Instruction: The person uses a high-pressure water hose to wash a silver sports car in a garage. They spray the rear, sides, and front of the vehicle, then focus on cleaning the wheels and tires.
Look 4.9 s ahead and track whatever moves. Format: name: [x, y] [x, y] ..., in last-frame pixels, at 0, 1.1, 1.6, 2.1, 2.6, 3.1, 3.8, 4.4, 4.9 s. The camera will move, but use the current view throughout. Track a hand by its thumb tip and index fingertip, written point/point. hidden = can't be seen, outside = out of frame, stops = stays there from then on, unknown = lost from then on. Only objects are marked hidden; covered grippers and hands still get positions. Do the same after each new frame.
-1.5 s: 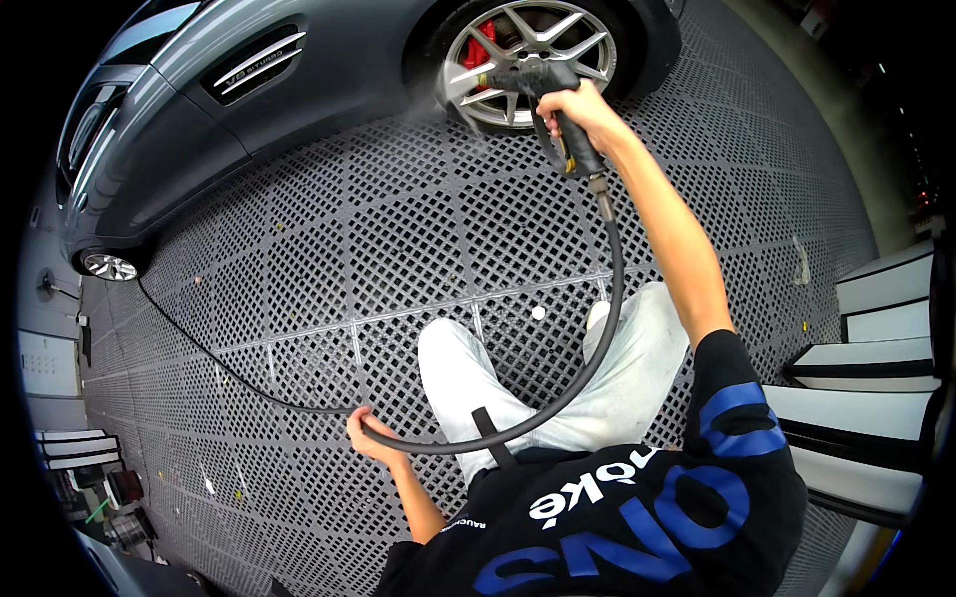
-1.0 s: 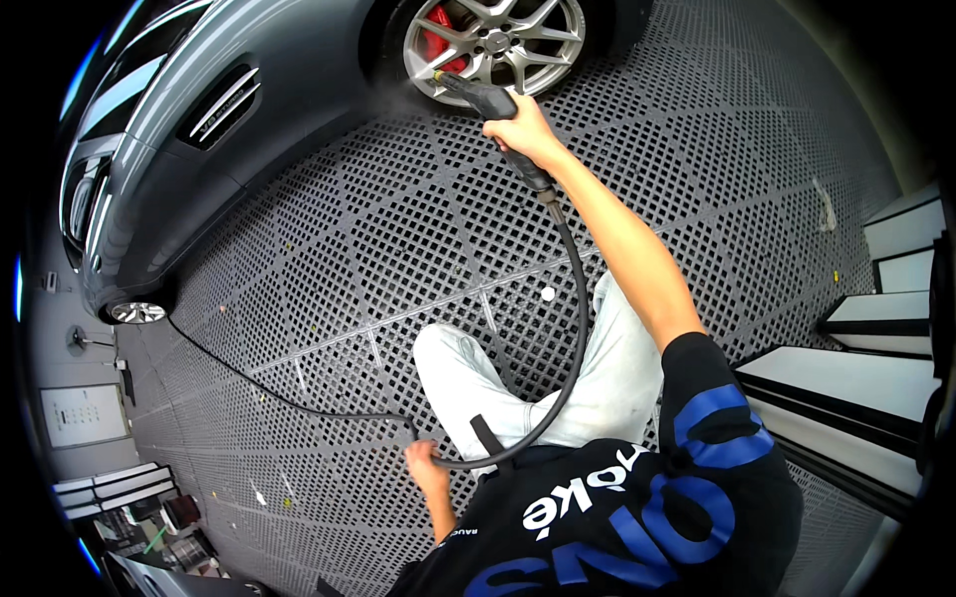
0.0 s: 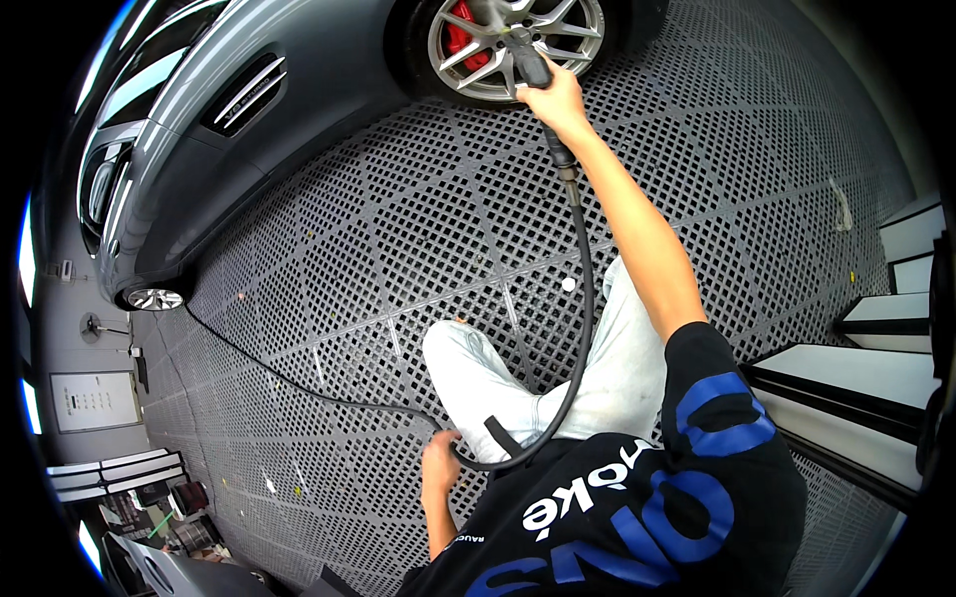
black pressure washer spray gun: [539, 81] [500, 129] [523, 101] [485, 82] [543, 68] [518, 123] [472, 138] [484, 139] [493, 149]
black high-pressure hose: [463, 461] [540, 450] [545, 437] [507, 417] [499, 397] [501, 398] [520, 328] stops
left hand: [448, 453]/[456, 435] [554, 164]/[554, 164] [534, 157]/[531, 146] [475, 134]/[478, 123] [526, 103]/[522, 104] [495, 152]/[495, 146] [487, 183]/[484, 172] [496, 185]/[495, 172] [501, 195]/[500, 189]
right hand: [519, 94]/[537, 56] [500, 140]/[499, 109] [514, 105]/[534, 66] [549, 153]/[553, 121] [572, 172]/[581, 145] [643, 203]/[655, 179] [601, 191]/[609, 168] [592, 187]/[590, 174] [578, 197]/[580, 179]

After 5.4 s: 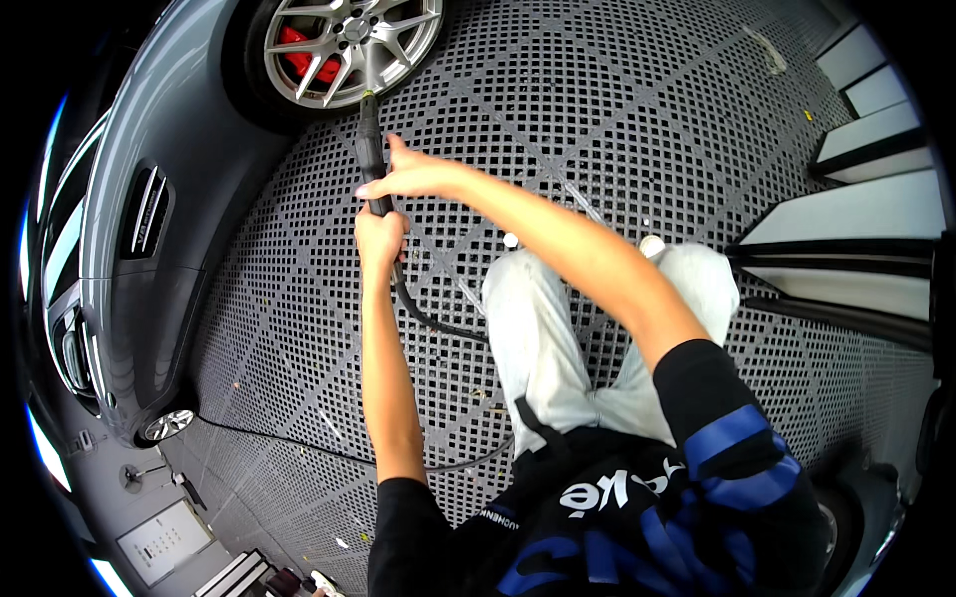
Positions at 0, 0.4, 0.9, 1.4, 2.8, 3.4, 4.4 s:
black pressure washer spray gun: [372, 160] [432, 123] [426, 94] [414, 84] [387, 125] [374, 130] [363, 127]
black high-pressure hose: [466, 334] [472, 273] [523, 262] [509, 295] [514, 339] stops
left hand: [398, 220]/[395, 217] [456, 166]/[450, 177] [455, 130]/[444, 140] [447, 117]/[448, 127] [429, 145]/[429, 152] [423, 151]/[424, 157] [415, 147]/[416, 158]
right hand: [360, 192]/[380, 140] [417, 126]/[435, 91] [413, 99]/[419, 63] [395, 88]/[391, 57] [366, 129]/[352, 106] [356, 139]/[340, 114] [340, 136]/[317, 87]

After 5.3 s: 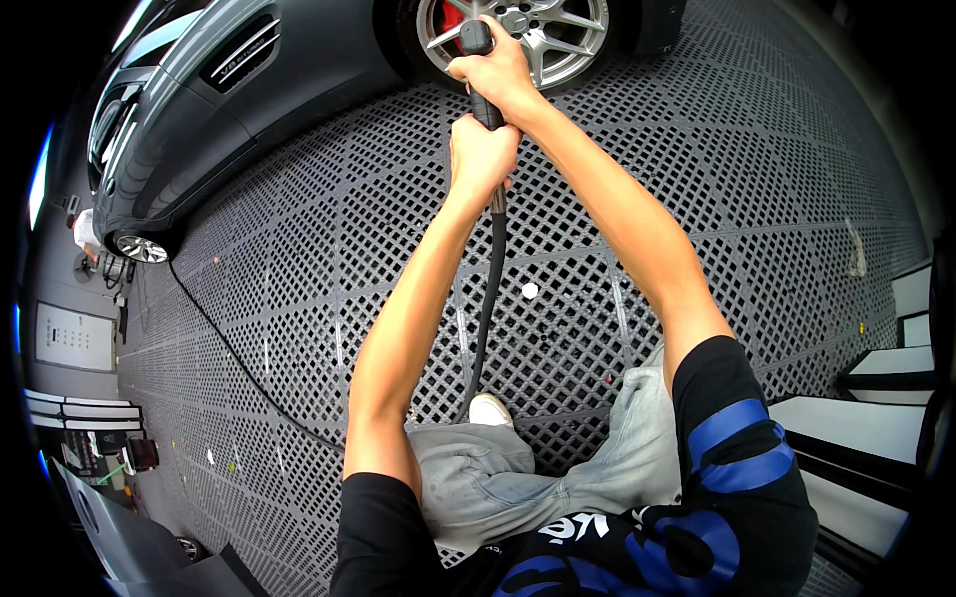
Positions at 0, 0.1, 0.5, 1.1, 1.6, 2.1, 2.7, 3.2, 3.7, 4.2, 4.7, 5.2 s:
black pressure washer spray gun: [481, 78] [479, 77] [459, 69] [472, 71] [510, 44] [519, 44] [536, 48] [681, 55] [679, 54] [653, 43] [634, 52] [652, 48]
black high-pressure hose: [474, 388] [476, 388] [476, 394] [481, 387] [477, 376] [476, 376] [492, 368] [563, 307] [599, 201] [590, 215] [570, 228] [574, 225]
left hand: [512, 130]/[509, 140] [514, 130]/[511, 140] [513, 114]/[509, 121] [523, 111]/[518, 116] [554, 94]/[549, 97] [552, 96]/[548, 101] [569, 103]/[560, 96] [618, 172]/[621, 169] [652, 129]/[640, 114] [640, 123]/[623, 104] [631, 136]/[615, 121] [616, 134]/[603, 118]
right hand: [457, 71]/[466, 26] [452, 72]/[456, 25] [420, 73]/[445, 6] [443, 67]/[455, 2] [479, 46]/outside [489, 43]/outside [504, 37]/outside [679, 23]/[684, 10] [690, 37]/[679, 34] [666, 24]/[662, 22] [650, 30]/[648, 33] [664, 30]/[653, 27]

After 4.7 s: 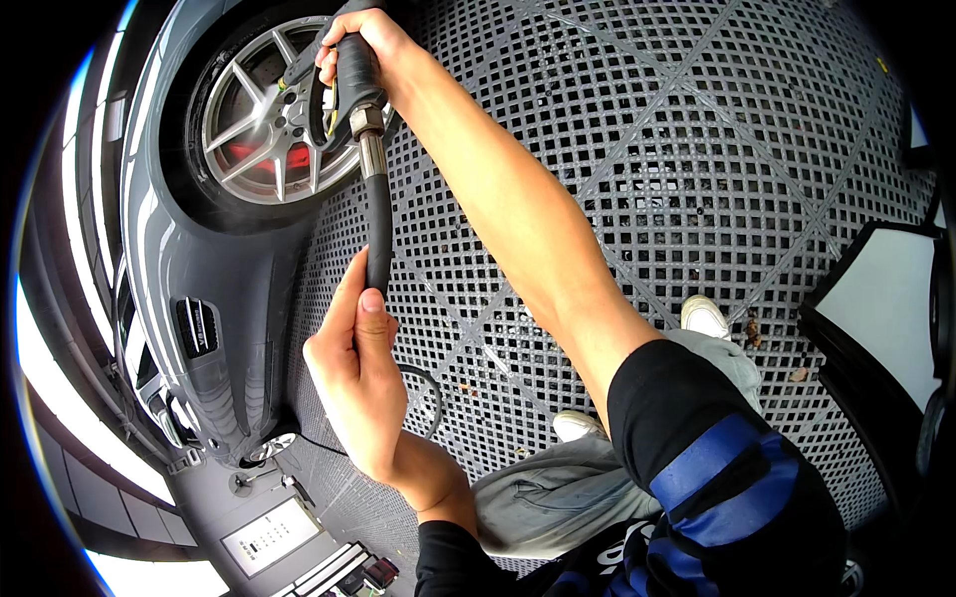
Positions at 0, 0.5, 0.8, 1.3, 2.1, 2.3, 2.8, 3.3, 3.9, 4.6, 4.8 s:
black pressure washer spray gun: [350, 75] [345, 60] [352, 52] [384, 35] [378, 35] [387, 38] [436, 36] [426, 116] [370, 210] [370, 169] [390, 168]
black high-pressure hose: [430, 384] [428, 384] [421, 400] [388, 488] [394, 487] [396, 490] [386, 489] [450, 317] [491, 386] [512, 385] [513, 405]
left hand: [371, 285]/[362, 255] [370, 277]/[362, 247] [383, 276]/[376, 245] [424, 257]/[413, 228] [452, 250]/[440, 218] [468, 250]/[456, 214] [460, 244]/[456, 212] [601, 244]/[611, 247] [582, 250]/[589, 242] [592, 224]/[591, 228] [609, 242]/[613, 240]
right hand: [327, 41]/[333, 42] [325, 35]/[316, 46] [321, 30]/[318, 42] [347, 16]/[345, 31] [330, 5]/[328, 18] [334, 15]/[335, 27] [399, 18]/[397, 21] [398, 151]/[371, 84] [369, 230]/[320, 197] [363, 195]/[313, 155] [385, 197]/[338, 155]

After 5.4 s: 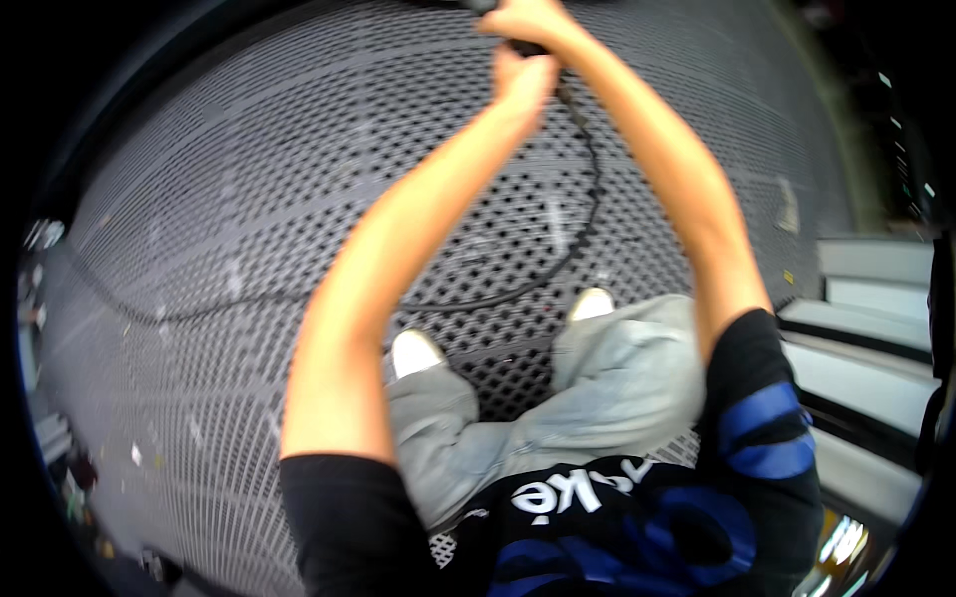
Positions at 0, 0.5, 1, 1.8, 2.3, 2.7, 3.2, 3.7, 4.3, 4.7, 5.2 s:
black pressure washer spray gun: [515, 27] [458, 37] [402, 51] [453, 10] [471, 13] [444, 9] [447, 7] [458, 8] [467, 16] [429, 25] [432, 23]
black high-pressure hose: [456, 306] [465, 311] [480, 316] [480, 303] [507, 295] [502, 289] [508, 260] [515, 250] [492, 273] [466, 310] [468, 308]
left hand: [557, 49]/[537, 33] [500, 59]/[499, 62] [442, 58]/[441, 55] [478, 21]/[480, 22] [498, 19]/[499, 19] [454, 14]/[461, 11] [443, 8]/[445, 2] [452, 5]/[459, 2] [471, 16]/[478, 17] [445, 27]/[446, 27] [448, 26]/[449, 26]
right hand: [446, 38]/outside [475, 55]/[447, 4] [513, 72]/[488, 54] [510, 37]/[508, 19] [526, 33]/[523, 26] [494, 16]/[496, 8] outside outside [508, 22]/[522, 15] [478, 38]/[496, 26] [482, 35]/[499, 24]

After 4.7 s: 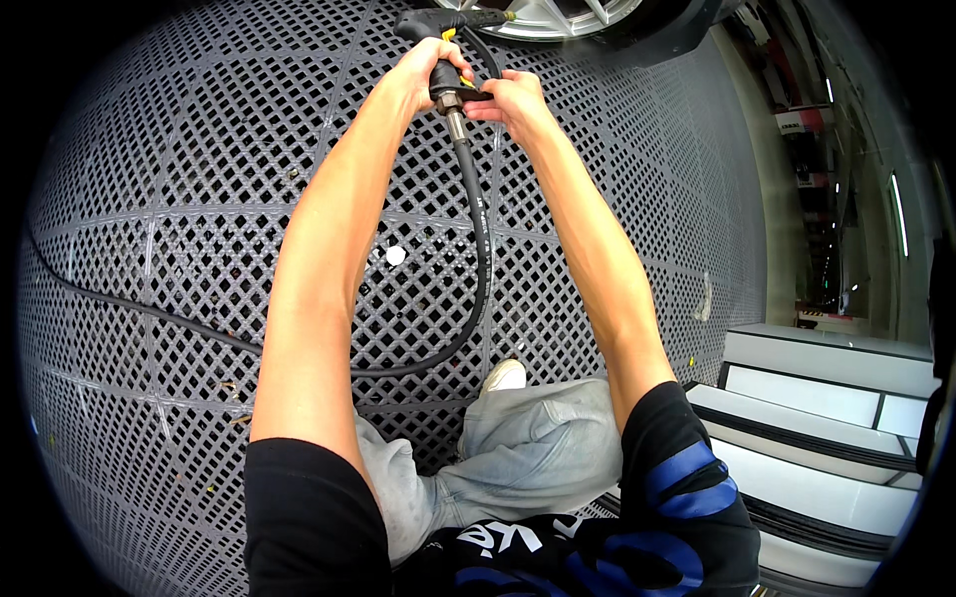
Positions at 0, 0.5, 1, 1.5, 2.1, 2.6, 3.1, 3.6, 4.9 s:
black pressure washer spray gun: [445, 51] [448, 49] [458, 58] [473, 86] [516, 103] [560, 73] [554, 52] [549, 57] [551, 66]
black high-pressure hose: [391, 370] [392, 368] [395, 365] [373, 372] [366, 369] [365, 358] [367, 335] [465, 250] [489, 270]
left hand: [461, 61]/[462, 60] [463, 60]/[464, 60] [474, 71]/[477, 71] [499, 88]/[498, 93] [546, 127]/[514, 117] [469, 298]/[465, 295] [467, 264]/[471, 269] [469, 256]/[472, 253] [486, 280]/[490, 275]
right hand: [486, 85]/[506, 75] [490, 82]/[508, 74] [492, 92]/[505, 86] [453, 78]/[478, 64] [506, 91]/[520, 69] [547, 59]/[552, 51] [541, 39]/[544, 39] [540, 44]/[542, 44] [537, 55]/[538, 50]

